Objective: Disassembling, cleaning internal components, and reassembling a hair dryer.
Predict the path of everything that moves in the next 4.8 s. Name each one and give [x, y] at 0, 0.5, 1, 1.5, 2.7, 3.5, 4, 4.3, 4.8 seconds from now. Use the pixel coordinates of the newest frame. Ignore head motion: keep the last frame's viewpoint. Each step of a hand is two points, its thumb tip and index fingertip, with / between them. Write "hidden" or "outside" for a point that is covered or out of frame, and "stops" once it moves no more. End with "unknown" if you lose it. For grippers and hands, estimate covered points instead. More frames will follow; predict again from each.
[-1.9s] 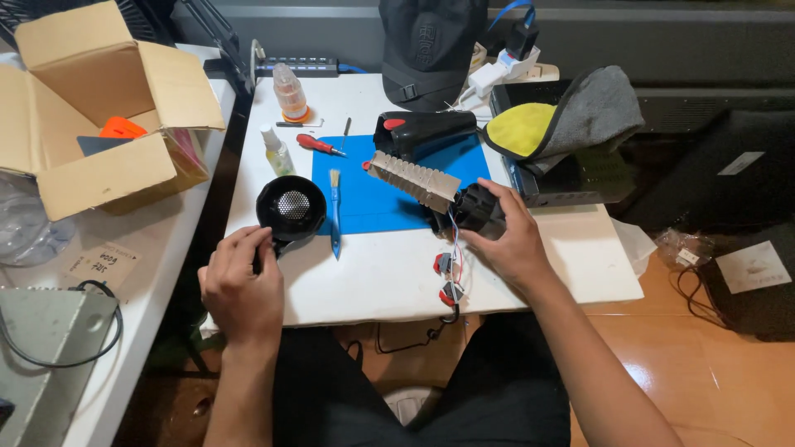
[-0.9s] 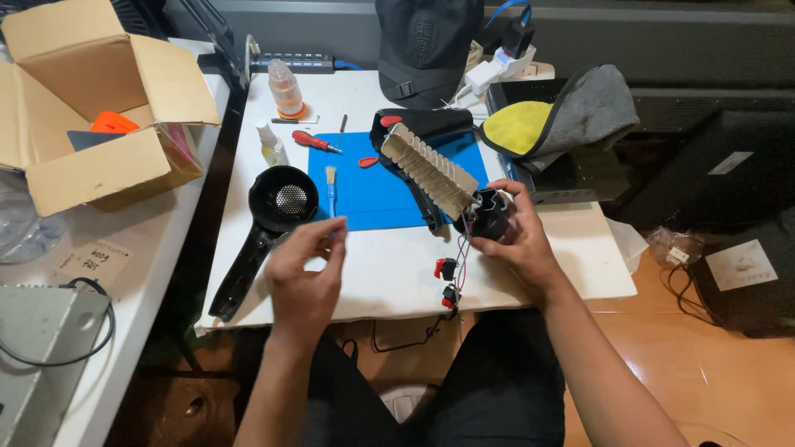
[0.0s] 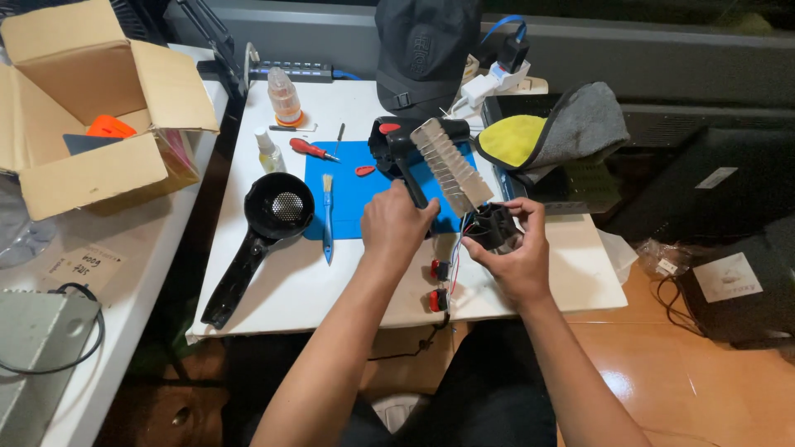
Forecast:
heating element and motor assembly with wired switches: [467, 190] [461, 194] [449, 205] [439, 211] [418, 200] stops
black hair dryer main housing with handle: [401, 147] [377, 115] [379, 186] [385, 188] [417, 206] [419, 226] [367, 199] [369, 207] [387, 250]
small round nozzle grille: hidden hidden hidden hidden hidden hidden hidden [462, 224] [424, 290]
left hand: [436, 204]/[407, 205] [389, 197]/[356, 161] [385, 266]/[369, 230] [393, 274]/[381, 239] [399, 286]/[394, 241] [404, 305]/[404, 256] [362, 257]/[324, 217] [348, 266]/[347, 233] [391, 285]/[392, 282]
right hand: [468, 237]/[514, 207] [459, 238]/[501, 205] [452, 228]/[477, 194] [446, 233]/[468, 201] [471, 183]/[470, 177] [441, 154]/[431, 149] [475, 166]/[459, 146] [440, 253]/[455, 175] [386, 333]/[434, 251]

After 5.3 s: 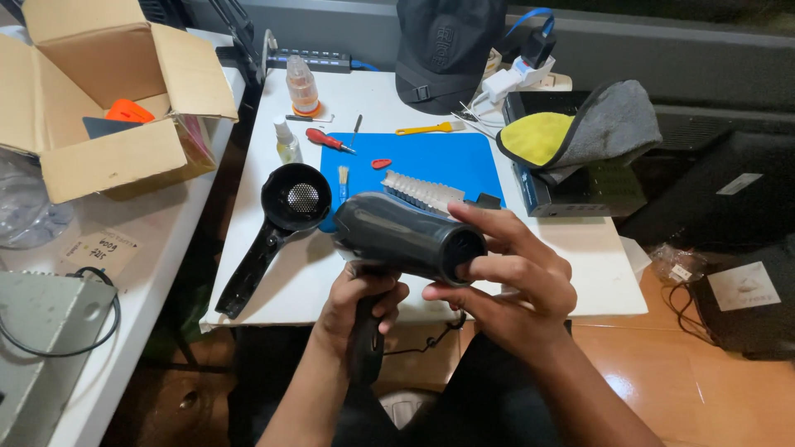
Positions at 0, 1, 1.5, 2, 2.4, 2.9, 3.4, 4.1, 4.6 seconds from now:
black hair dryer main housing with handle: [397, 241] [398, 228] [410, 209] [451, 224] [538, 285] [491, 269] [443, 255] [406, 227] [407, 238]
black conical inner sleeve: hidden hidden [362, 195] [385, 209] [369, 205] [382, 218] [365, 221] stops
left hand: [394, 280]/[384, 284] [340, 242]/[376, 232] [367, 234]/[391, 223] [321, 234]/[348, 236] [367, 232]/[367, 226] [366, 239]/[364, 231] [379, 253]/[403, 245] [325, 189]/[398, 206] [335, 206]/[410, 207]
right hand: [425, 297]/[468, 276] [452, 268]/[474, 253] [481, 212]/[463, 214] [513, 212]/[504, 221] [527, 228]/[508, 237] [521, 200]/[490, 211] [519, 204]/[475, 213] [424, 157]/[444, 184] [427, 178]/[440, 200]

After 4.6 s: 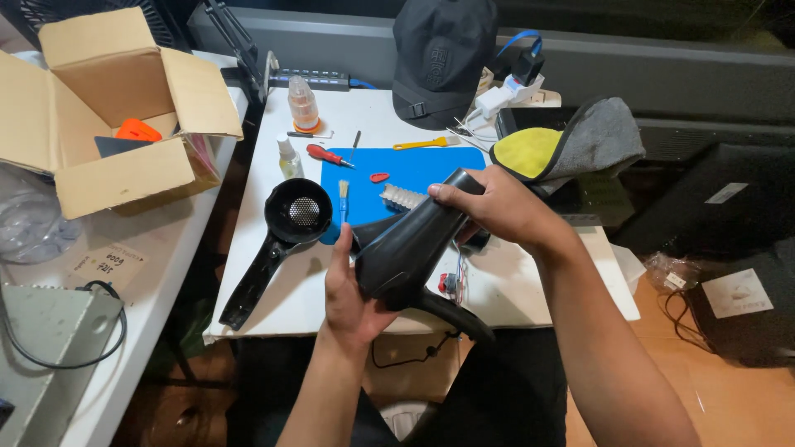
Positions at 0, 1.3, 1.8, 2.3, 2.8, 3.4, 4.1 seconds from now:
black hair dryer main housing with handle: [411, 250] [472, 218] [450, 220] [445, 193] [432, 216] [427, 235] [435, 235]
small round nozzle grille: hidden [356, 277] [361, 295] [361, 247] [367, 236] hidden hidden
left hand: [343, 220]/[414, 220] [353, 268]/[348, 254] [364, 290]/[356, 275] [353, 256]/[352, 258] [356, 234]/[351, 222] [407, 249]/[405, 249] [418, 256]/[416, 263]
right hand: [429, 192]/[442, 213] [527, 162]/[520, 188] [527, 175]/[499, 176] [523, 171]/[501, 176] [514, 179]/[499, 199] [487, 198]/[467, 217] [489, 206]/[462, 216]

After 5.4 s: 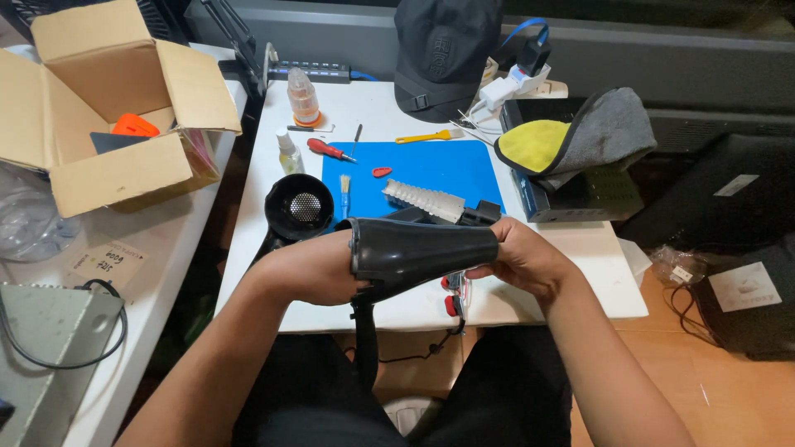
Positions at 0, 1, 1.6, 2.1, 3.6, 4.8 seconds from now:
black hair dryer main housing with handle: [405, 256] [409, 267] [409, 251] [415, 250] [377, 265] [395, 264]
left hand: [377, 274]/[408, 264] [371, 294]/[399, 285] [386, 267]/[420, 250] [402, 265]/[435, 248] [346, 281]/[374, 258] [375, 293]/[398, 292]
right hand: [474, 249]/[462, 250] [462, 267]/[454, 261] [467, 246]/[456, 248] [478, 247]/[470, 249] [478, 248]/[477, 238] [481, 236]/[460, 235]

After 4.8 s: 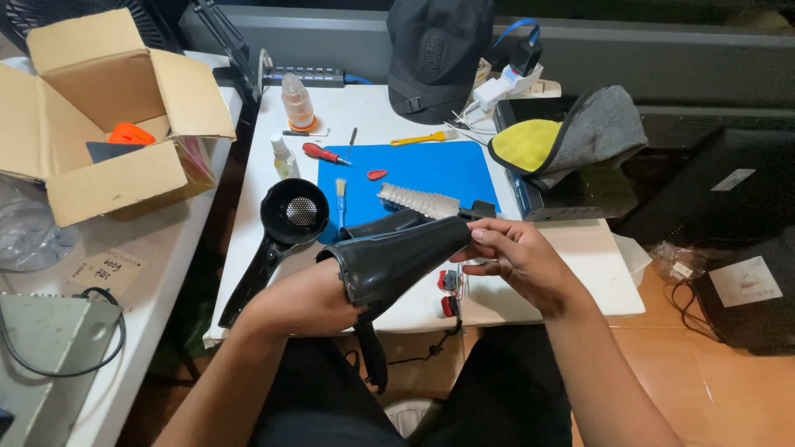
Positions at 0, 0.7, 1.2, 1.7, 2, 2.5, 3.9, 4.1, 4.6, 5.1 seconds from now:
black hair dryer main housing with handle: [389, 263] [396, 263] [399, 262] [390, 256] [399, 237] [389, 231] [458, 295] [457, 291] [461, 299] [448, 291]
left hand: [369, 293]/[392, 291] [385, 290]/[390, 282] [384, 301]/[382, 298] [393, 276]/[409, 280] [336, 229]/[359, 222] [361, 294]/[318, 236] [416, 352]/[389, 306] [416, 351]/[387, 306] [418, 358]/[389, 308] [411, 347]/[381, 303]
right hand: [475, 234]/[454, 233] [459, 239]/[447, 235] [453, 241]/[445, 237] [450, 246]/[438, 249] [465, 232]/[461, 230] [469, 226]/[465, 224] [475, 227]/[448, 215] [474, 228]/[449, 221] [475, 226]/[452, 228] [471, 231]/[457, 240]

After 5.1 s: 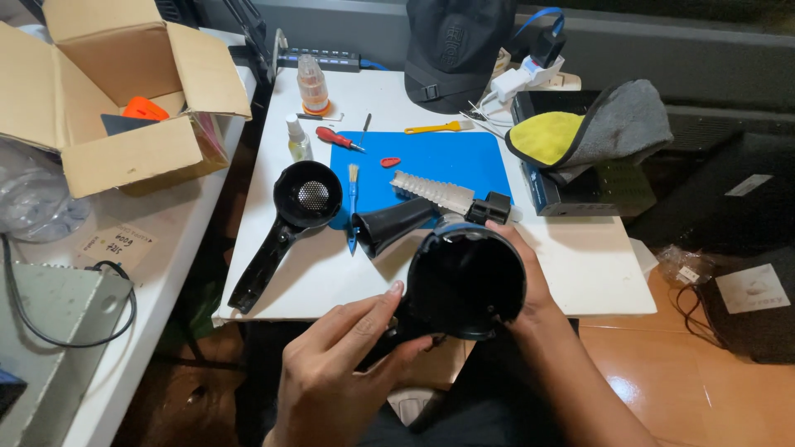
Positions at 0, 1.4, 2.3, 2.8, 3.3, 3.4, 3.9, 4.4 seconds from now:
black hair dryer main housing with handle: [463, 281] [493, 266] [506, 260] [515, 269] [508, 265] [505, 269] [494, 265] [501, 267]
blue-handled brush: [353, 209] [353, 209] [353, 209] [360, 207] [372, 204] [444, 292] hidden hidden
left hand: [427, 334]/[400, 288] [462, 352]/[453, 292] [432, 301]/[449, 274] [375, 187]/[375, 185] [388, 206]/[372, 185] [460, 302]/[443, 285] [480, 310]/[501, 298] [497, 304]/[510, 293]
right hand: [487, 222]/[472, 231] [505, 243]/[502, 214] [488, 273]/[515, 209] [489, 279]/[529, 212] [485, 270]/[526, 208] [491, 279]/[524, 214] [495, 289]/[517, 230] [496, 289]/[524, 229]

